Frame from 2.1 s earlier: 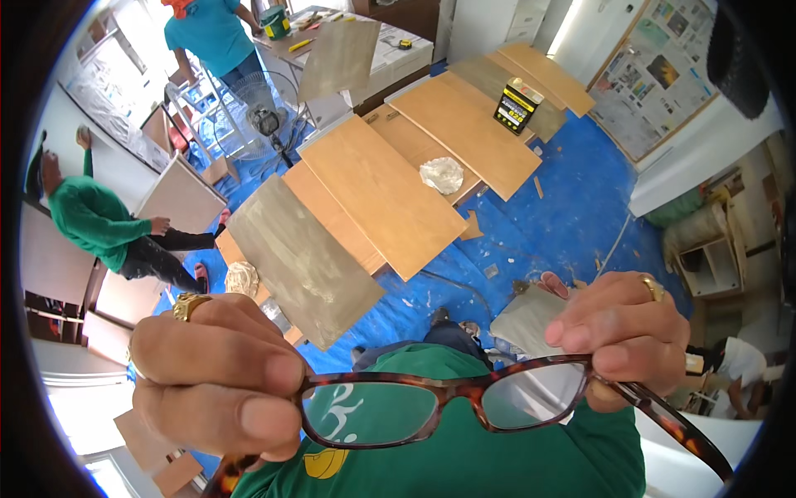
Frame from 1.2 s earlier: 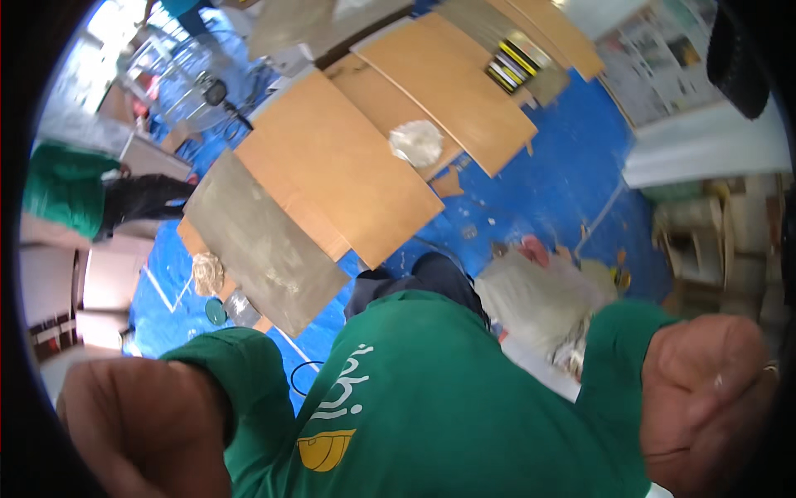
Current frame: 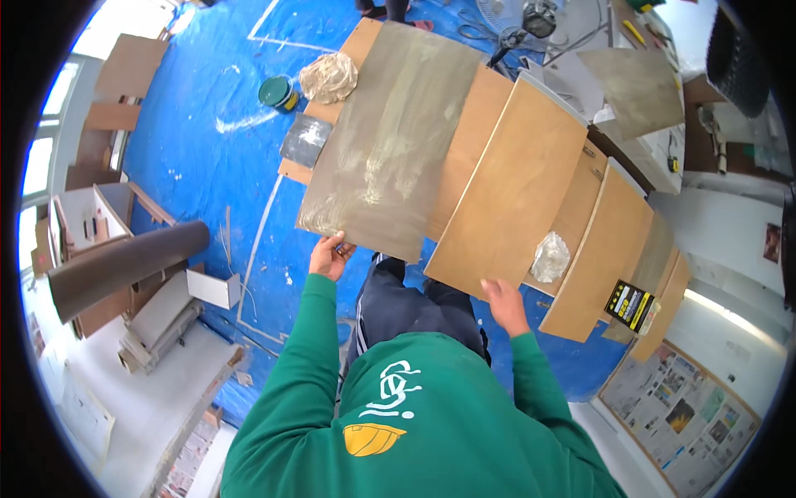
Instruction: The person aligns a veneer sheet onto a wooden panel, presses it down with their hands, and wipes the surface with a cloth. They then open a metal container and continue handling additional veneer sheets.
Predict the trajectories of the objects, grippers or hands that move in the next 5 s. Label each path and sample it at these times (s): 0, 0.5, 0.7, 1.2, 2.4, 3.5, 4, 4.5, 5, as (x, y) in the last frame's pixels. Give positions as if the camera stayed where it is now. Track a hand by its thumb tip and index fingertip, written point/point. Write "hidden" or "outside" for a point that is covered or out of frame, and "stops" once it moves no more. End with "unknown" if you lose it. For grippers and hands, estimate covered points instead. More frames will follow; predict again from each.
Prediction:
wood-grain veneer sheet: (388, 143) (411, 159) (427, 184) (505, 214) (503, 200) (501, 199) (528, 213) (666, 162) (673, 279)
left hand: (338, 235)/(338, 227) (336, 262)/(350, 242) (338, 209)/(357, 201) (444, 201)/(443, 170) (465, 199)/(460, 169) (464, 194)/(458, 169) (529, 160)/(529, 159) (704, 265)/(701, 233) (605, 163)/(568, 141)
right hand: (484, 284)/(487, 283) (482, 210)/(475, 196) (505, 239)/(498, 225) (548, 304)/(552, 287) (532, 293)/(533, 284) (530, 291)/(530, 283) (574, 293)/(572, 283) (674, 318)/(709, 287) (727, 350)/(722, 332)

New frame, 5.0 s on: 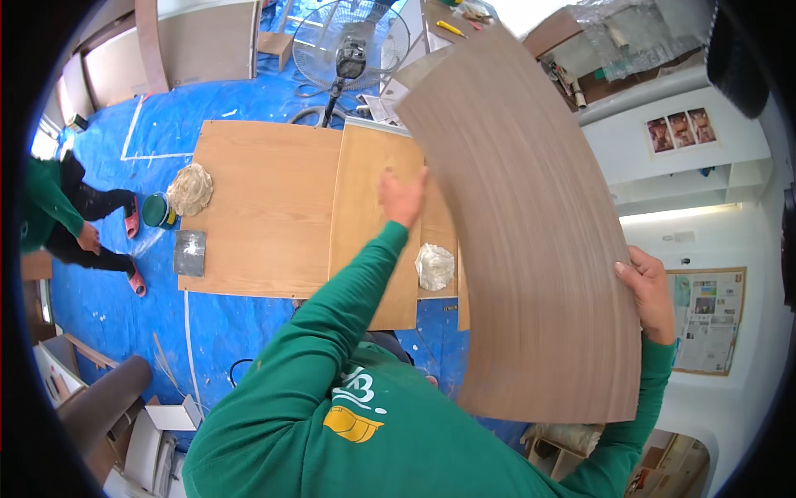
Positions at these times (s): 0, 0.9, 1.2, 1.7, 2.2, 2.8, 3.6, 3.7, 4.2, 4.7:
wood-grain veneer sheet: (541, 237) (441, 298) (425, 293) (403, 299) (393, 278) (376, 294) (416, 244) (436, 243) (398, 310) (391, 280)
left hand: (438, 172)/(403, 168) (379, 177)/(383, 182) (366, 186)/(365, 192) (345, 196)/(342, 195) (349, 169)/(346, 164) (357, 151)/(345, 149) (362, 188)/(364, 192) (360, 204)/(362, 214) (310, 170)/(324, 178) (349, 141)/(349, 142)
right hand: (623, 266)/(610, 254) (535, 297)/(523, 271) (507, 303)/(495, 285) (461, 243)/(462, 228) (452, 205)/(458, 195) (461, 209)/(460, 202) (460, 187)/(457, 180) (466, 190)/(464, 182) (462, 190)/(458, 184) (457, 206)/(456, 200)

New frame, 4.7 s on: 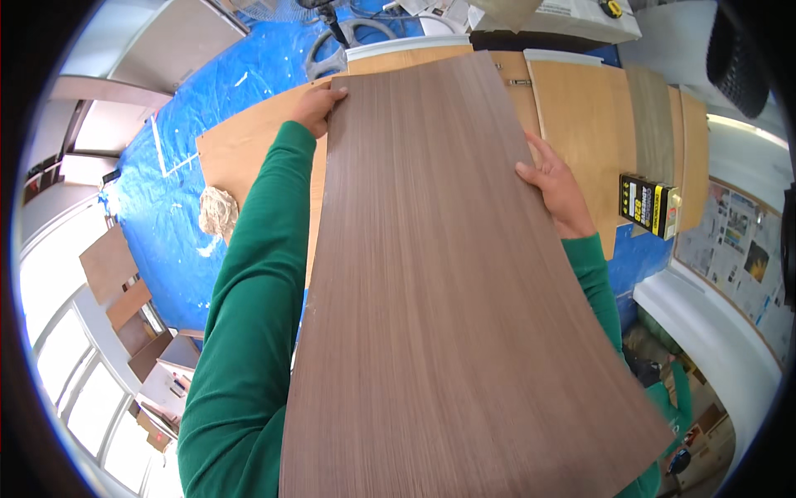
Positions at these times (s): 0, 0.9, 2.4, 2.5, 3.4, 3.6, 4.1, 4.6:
wood-grain veneer sheet: (442, 274) (437, 243) (444, 212) (444, 212) (449, 206) stops
left hand: (344, 87)/(349, 83) (352, 84)/(341, 78) (373, 66)/(359, 57) stops
right hand: (519, 164)/(520, 139) (474, 73)/(486, 61) (490, 68)/(501, 59) stops

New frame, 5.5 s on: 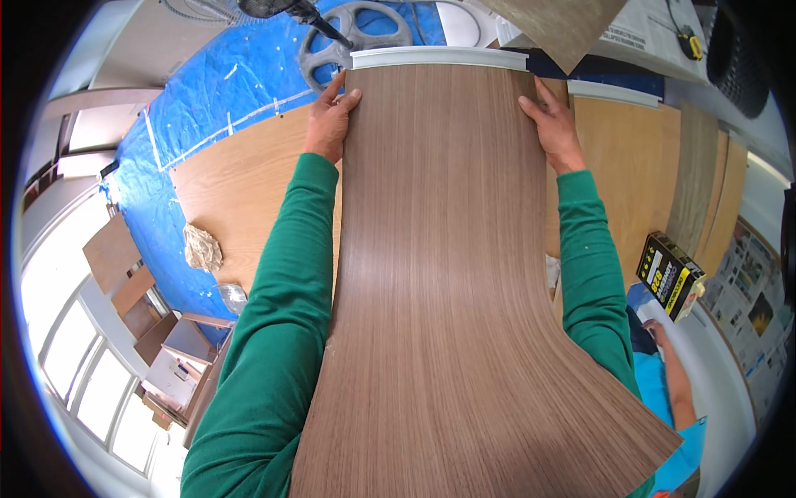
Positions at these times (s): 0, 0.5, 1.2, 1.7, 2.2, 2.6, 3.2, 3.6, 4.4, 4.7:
left hand: (358, 92)/(346, 75) (361, 92)/(348, 76) (356, 75)/(351, 85) (351, 74)/(348, 80) (355, 70)/(353, 79) (357, 69)/(354, 80) (351, 74)/(354, 79) (351, 72)/(353, 77) (354, 84)/(344, 88) (363, 74)/(358, 78)
right hand: (522, 99)/(536, 79) (522, 99)/(534, 80) (530, 86)/(534, 87) (527, 78)/(529, 86) (532, 73)/(534, 88) (533, 70)/(539, 81) (529, 73)/(536, 80) (528, 70)/(533, 81) (527, 62)/(537, 64) (536, 76)/(545, 82)

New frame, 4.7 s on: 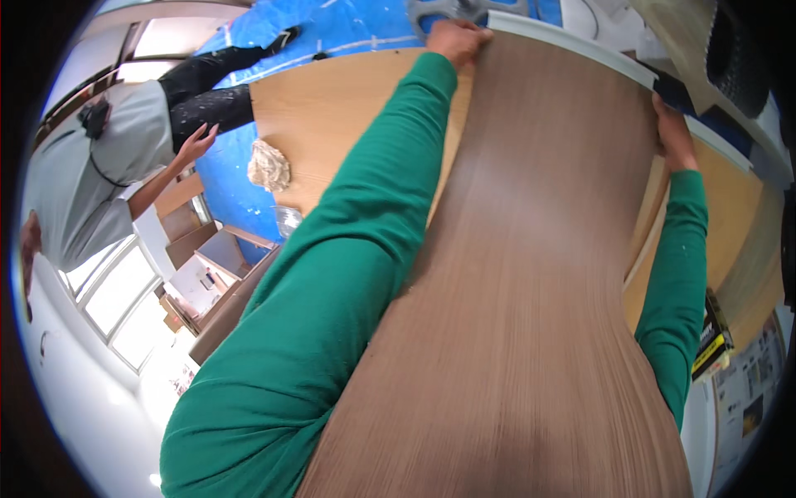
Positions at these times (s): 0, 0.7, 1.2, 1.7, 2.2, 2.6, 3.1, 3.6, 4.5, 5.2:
wood-grain veneer sheet: (522, 255) (527, 253) (526, 253) (523, 249) (527, 253) (525, 253) (521, 258) (516, 258) (526, 224) (539, 223)
left hand: (491, 33)/(483, 35) (492, 28)/(476, 32) (516, 40)/(480, 42) (507, 37)/(469, 36) (508, 38)/(469, 35) (562, 102)/(581, 81) (589, 127)/(612, 100) (586, 131)/(612, 99) (586, 146)/(598, 98) (583, 144)/(596, 95)
right hand: (657, 97)/(660, 104) (652, 87)/(651, 99) (654, 93)/(652, 106) (638, 83)/(647, 111) (640, 103)/(647, 136) (639, 104)/(648, 137) (634, 117)/(645, 150) (630, 137)/(636, 151) (612, 173)/(621, 203) (556, 337)/(549, 322)

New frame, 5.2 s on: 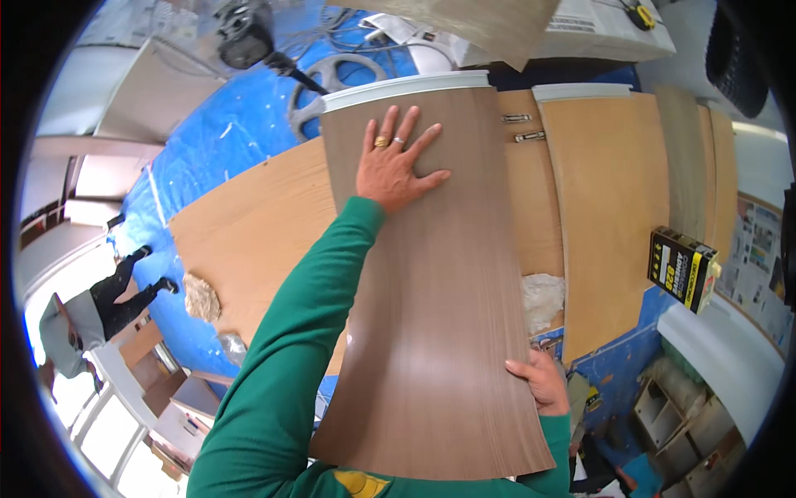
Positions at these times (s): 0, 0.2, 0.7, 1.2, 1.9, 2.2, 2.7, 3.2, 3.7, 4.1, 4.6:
wood-grain veneer sheet: (433, 268) (430, 281) (435, 295) (433, 301) (434, 273) (434, 257) (434, 254) (431, 249) (429, 249) stops
wooden panel with metal edge strip: hidden hidden hidden (400, 390) hidden hidden hidden hidden hidden hidden (423, 250)
left hand: (445, 176)/(436, 125) (429, 181)/(419, 134) (375, 363)/(378, 354) (372, 332)/(375, 329) (388, 327)/(381, 319) (391, 327)/(378, 326) (386, 332)/(378, 337) (438, 359)/(425, 327) (408, 227)/(367, 188) (380, 164)/(331, 146) (362, 153)/(319, 154)
right hand: (510, 363)/(499, 353) (519, 360)/(507, 348) (516, 333)/(504, 325) (510, 318)/(502, 313) (499, 316)/(511, 307) (500, 315)/(511, 317) (502, 311)/(515, 309) (458, 354)/(477, 326) (438, 238)/(475, 194) (431, 145)/(473, 102) (486, 192)/(515, 178)

